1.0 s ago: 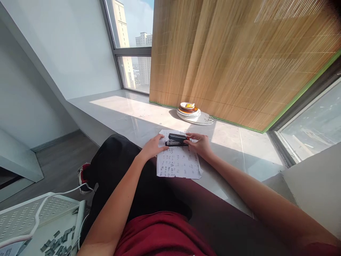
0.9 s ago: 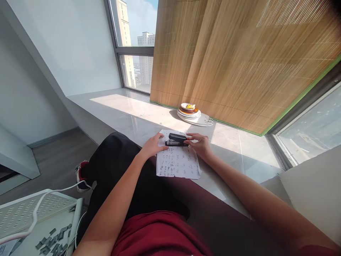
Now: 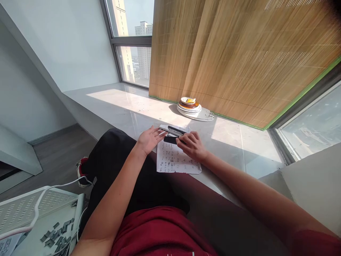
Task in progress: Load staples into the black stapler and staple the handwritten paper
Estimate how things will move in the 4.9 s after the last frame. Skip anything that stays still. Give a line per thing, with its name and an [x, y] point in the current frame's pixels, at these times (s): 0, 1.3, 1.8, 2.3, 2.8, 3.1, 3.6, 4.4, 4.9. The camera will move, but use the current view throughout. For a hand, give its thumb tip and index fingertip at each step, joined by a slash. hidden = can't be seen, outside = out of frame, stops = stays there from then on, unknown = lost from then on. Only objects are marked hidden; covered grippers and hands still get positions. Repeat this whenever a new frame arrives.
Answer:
black stapler: [175, 135] [179, 137] [179, 137] [179, 137] [177, 136] [178, 136] [178, 137] [178, 136] [179, 145]
left hand: [154, 126]/[161, 126] [183, 138]/[183, 145] [157, 121]/[159, 121] [157, 124]/[159, 125] [153, 124]/[155, 127] [163, 127]/[166, 126] [165, 136]/[168, 134] [164, 135]/[166, 134] [173, 149]/[179, 135]
right hand: [181, 142]/[175, 143] [176, 140]/[175, 141] [207, 131]/[205, 130] [202, 128]/[201, 127] [178, 141]/[177, 132] [179, 141]/[177, 134] [179, 141]/[177, 134] [180, 141]/[178, 134] [182, 147]/[176, 138]

